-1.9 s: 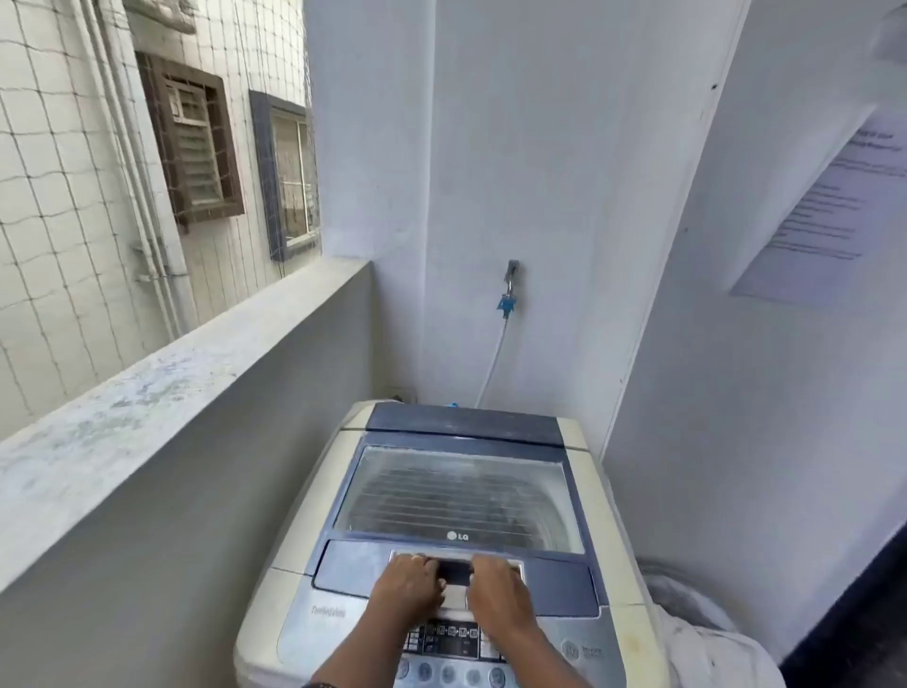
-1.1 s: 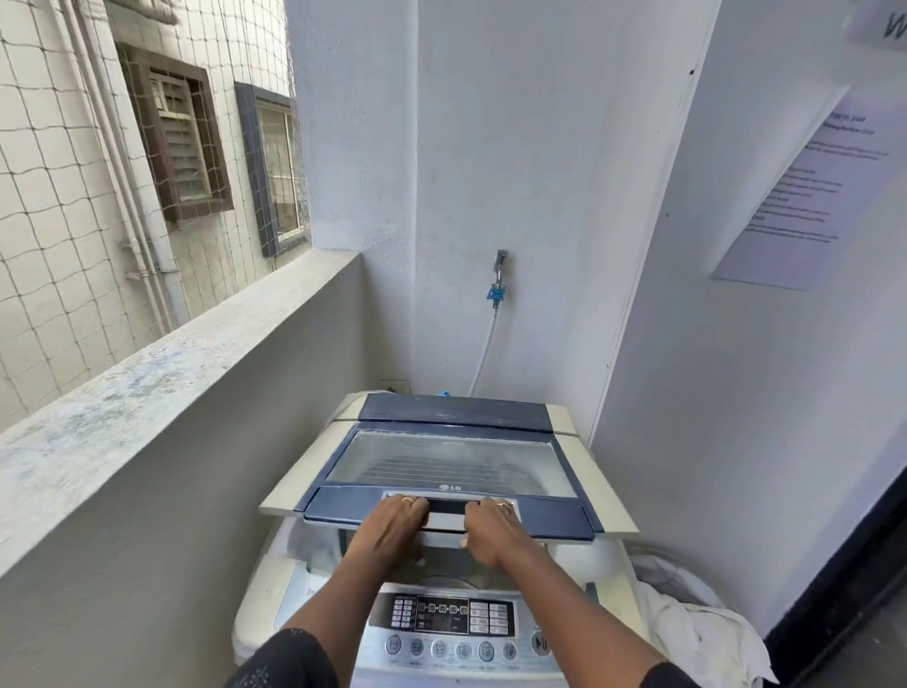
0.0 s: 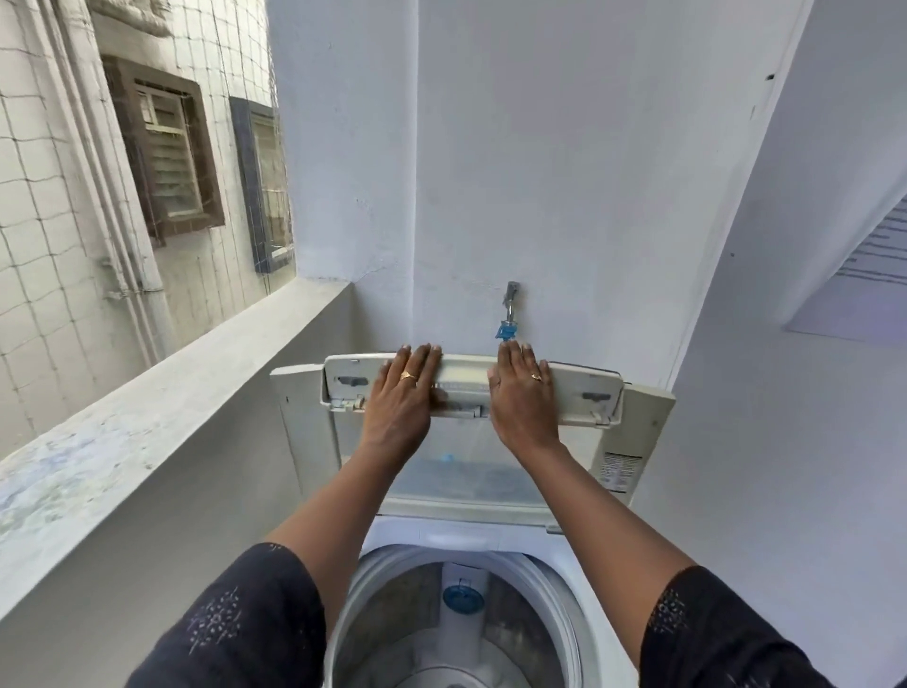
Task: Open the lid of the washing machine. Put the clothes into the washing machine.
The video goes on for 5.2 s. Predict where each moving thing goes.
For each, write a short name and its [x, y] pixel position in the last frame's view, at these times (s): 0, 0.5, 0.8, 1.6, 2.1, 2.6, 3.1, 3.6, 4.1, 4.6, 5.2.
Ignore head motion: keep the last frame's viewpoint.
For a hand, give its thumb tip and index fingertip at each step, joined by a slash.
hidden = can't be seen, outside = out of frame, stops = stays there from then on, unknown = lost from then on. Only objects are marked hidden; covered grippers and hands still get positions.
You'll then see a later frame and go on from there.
white garment: outside outside outside outside outside outside outside outside outside outside [779, 621]
left hand: [419, 386]/[433, 345] [440, 355]/[431, 320] [444, 350]/[432, 315] [472, 429]/[452, 384] [520, 618]/[491, 552] [652, 629]/[623, 574] [774, 665]/[746, 620] outside outside [757, 645]/[760, 643] [746, 564]/[748, 517]
right hand: [496, 366]/[505, 339] [494, 360]/[500, 328] [487, 362]/[501, 326] [504, 437]/[518, 393] [563, 612]/[569, 546] [673, 644]/[672, 595] [832, 676]/[828, 646] outside outside [803, 601]/[805, 610] [848, 533]/[812, 497]

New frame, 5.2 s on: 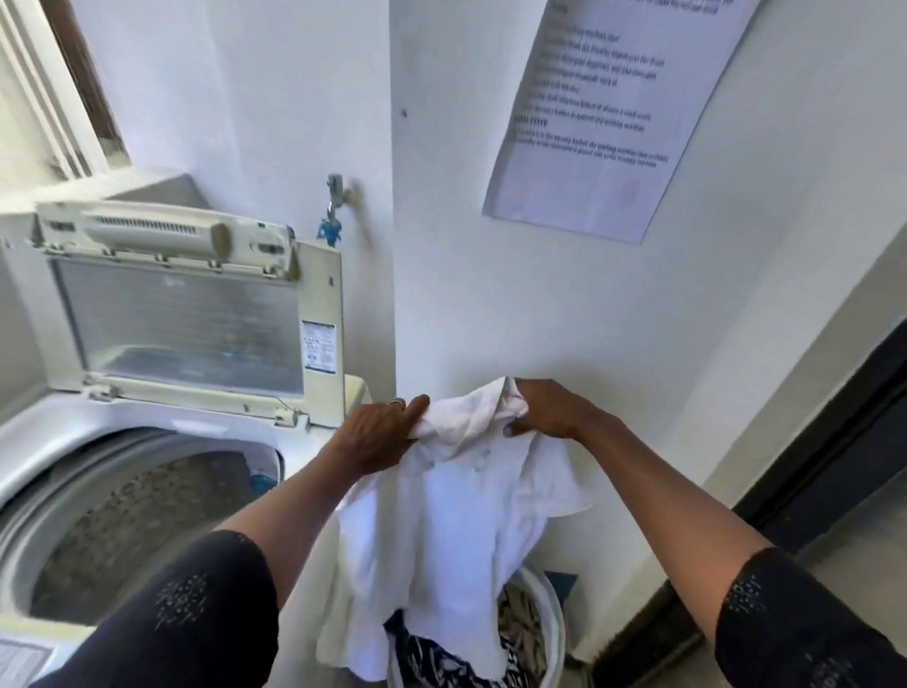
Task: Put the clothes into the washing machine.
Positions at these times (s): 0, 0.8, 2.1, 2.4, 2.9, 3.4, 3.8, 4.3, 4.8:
white garment: [453, 518] [324, 271] [194, 471] [225, 566] stops
black and white patterned garment: [446, 664] [446, 664] [446, 664] [446, 664] [446, 664] [446, 664] [446, 664] [457, 643] [457, 665]
left hand: [406, 460]/[414, 414] [195, 128]/[189, 142] [118, 406]/[133, 408] [148, 465]/[156, 449] [251, 419]/[261, 397] [444, 497]/[442, 477] [438, 631]/[431, 632] [440, 635]/[414, 609] [422, 645]/[410, 635]
right hand: [506, 437]/[500, 401] [300, 29]/[312, 43] [123, 364]/[148, 360] [191, 450]/[200, 446] [270, 419]/[272, 416] [458, 499]/[466, 497] [523, 631]/[525, 633] [479, 664]/[491, 621] [479, 668]/[467, 648]

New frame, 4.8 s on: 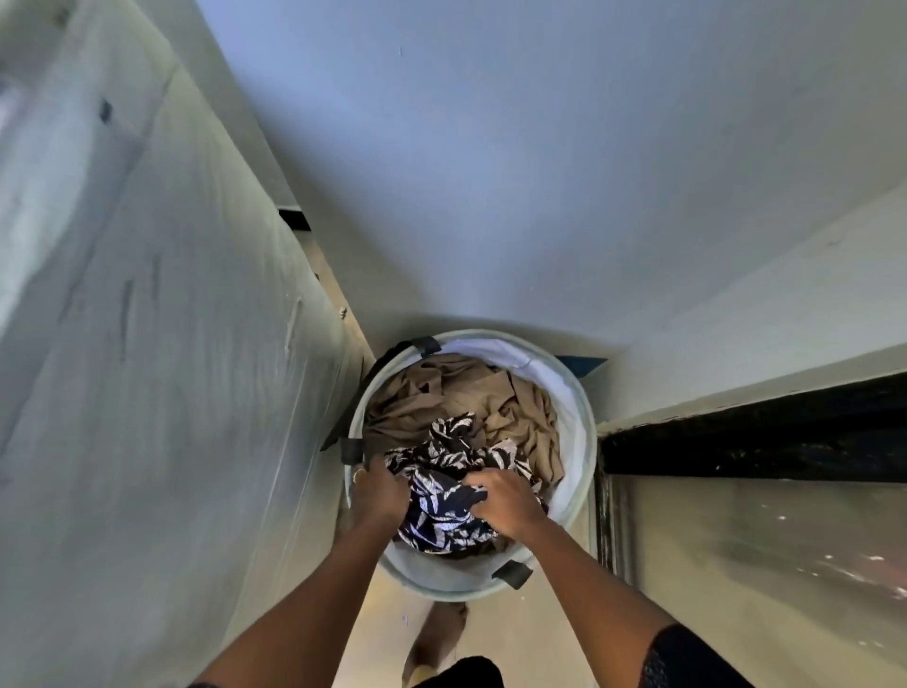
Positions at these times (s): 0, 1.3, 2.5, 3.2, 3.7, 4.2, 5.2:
black and white patterned garment: [446, 489] hidden hidden hidden outside outside outside

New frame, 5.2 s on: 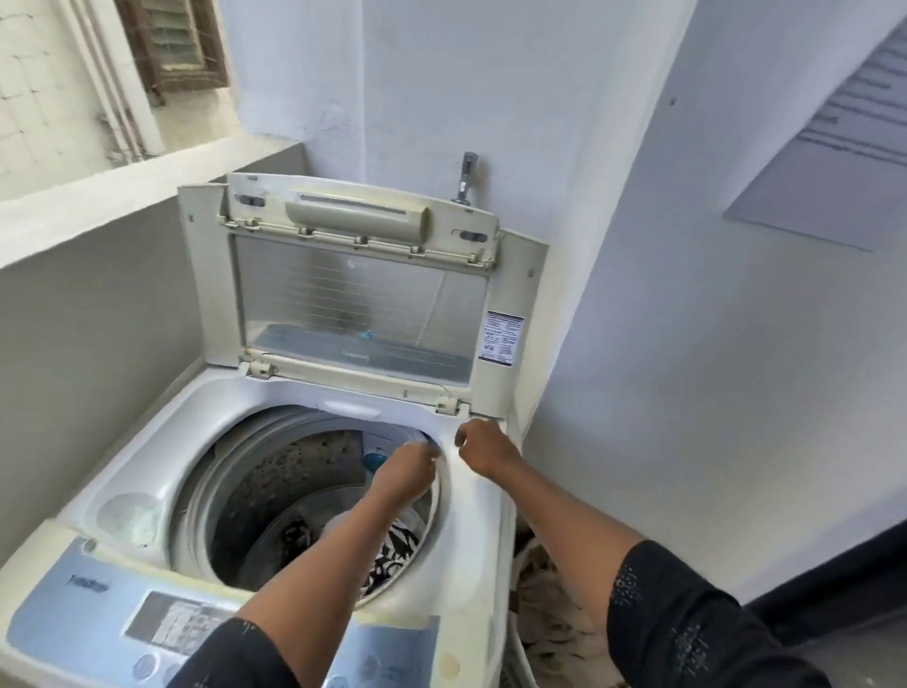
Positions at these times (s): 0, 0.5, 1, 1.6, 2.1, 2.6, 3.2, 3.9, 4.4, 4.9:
large tan sheet: [556, 624] [556, 624] [556, 624] [572, 625] [630, 604] [647, 578] [726, 523] [696, 452] [671, 357] [485, 411]
left hand: [426, 462]/[436, 459] [616, 509]/[615, 502] [562, 635]/[560, 635] [547, 655]/[536, 637] [595, 594]/[598, 587] [632, 480]/[623, 469] [740, 417]/[725, 391] [746, 298]/[714, 260] [597, 103]/[507, 37] [322, 392]/[278, 400]
right hand: [467, 446]/[456, 444] [676, 518]/[664, 521] [636, 639]/[635, 649] [587, 606]/[573, 596] [599, 603]/[591, 596] [643, 539]/[663, 460] [741, 356]/[752, 353] [678, 538]/[675, 479] [688, 385]/[669, 399] [500, 328]/[506, 327]

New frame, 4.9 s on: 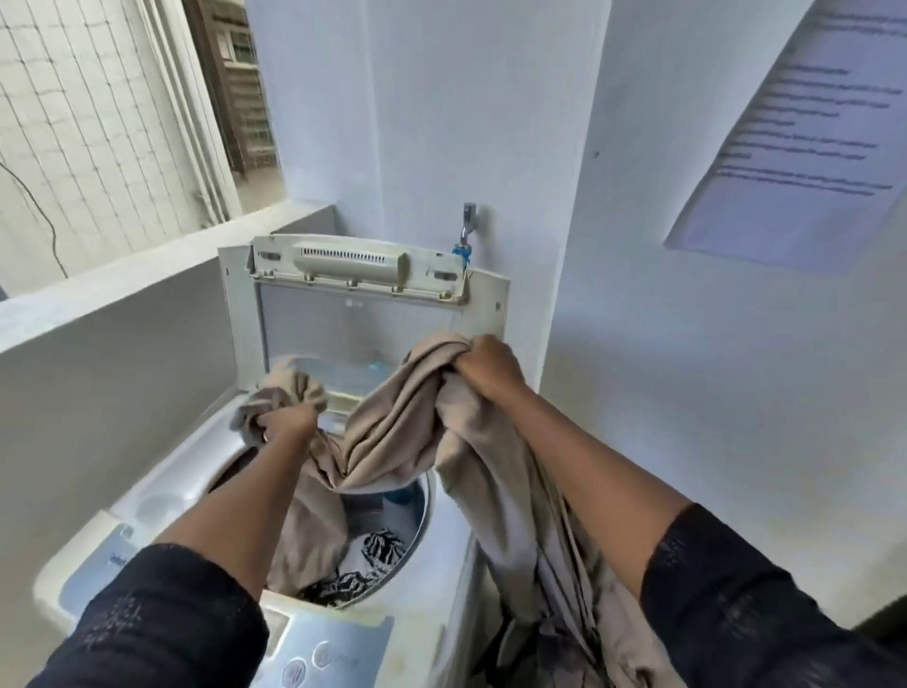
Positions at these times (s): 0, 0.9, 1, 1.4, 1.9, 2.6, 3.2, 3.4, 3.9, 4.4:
large tan sheet: [453, 433] [530, 548] [531, 562] [554, 524] [502, 454] [422, 475] [454, 513] [482, 520] [415, 480] [390, 514]
right hand: [454, 355]/[466, 355] [614, 580]/[607, 573] [617, 603]/[617, 587] [551, 596]/[602, 528] [538, 492]/[541, 479] [374, 398]/[379, 374] [490, 445]/[487, 429] [496, 475]/[519, 499] [409, 380]/[399, 357] [434, 488]/[448, 416]

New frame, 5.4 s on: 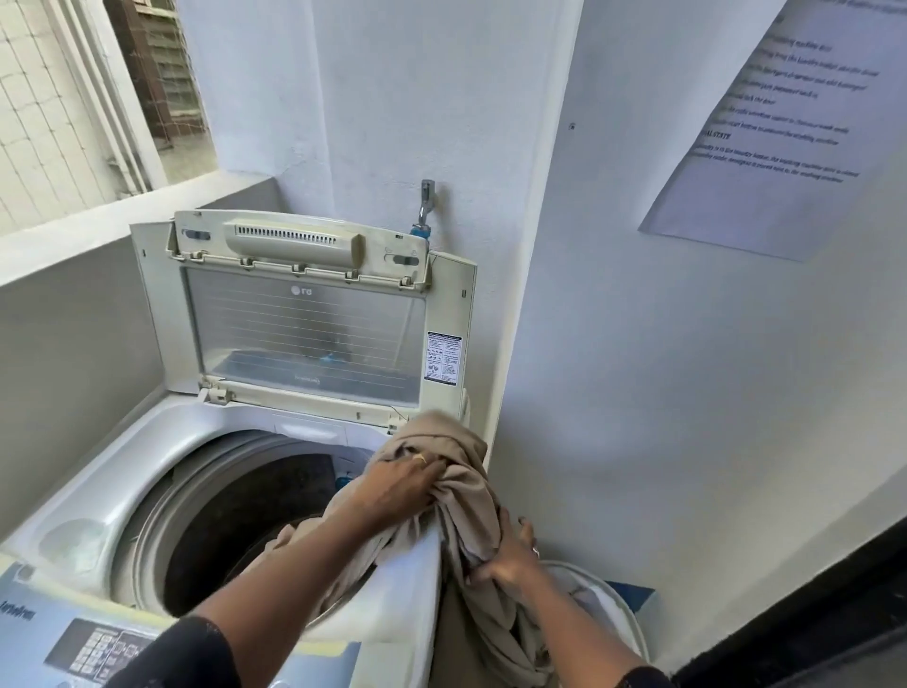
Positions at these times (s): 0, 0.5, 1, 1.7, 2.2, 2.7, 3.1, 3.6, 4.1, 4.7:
large tan sheet: [446, 504] [405, 406] [355, 428] [417, 562] [442, 540] [343, 449] [285, 490] [301, 521] [267, 548] [259, 543]
left hand: [438, 498]/[437, 473] [337, 404]/[336, 377] [192, 446]/[192, 448] [438, 565]/[458, 475] [437, 502]/[449, 492] [268, 386]/[279, 380] [160, 427]/[175, 423] [218, 515]/[218, 503] [366, 539]/[358, 492] [442, 478]/[445, 453]
right hand: [463, 582]/[504, 505] [479, 430]/[481, 425] [254, 363]/[256, 344] [488, 469]/[501, 466] [501, 487]/[503, 487] [404, 385]/[412, 372] [361, 484]/[375, 463] [267, 479]/[265, 440] [395, 474]/[399, 462] [448, 486]/[448, 467]

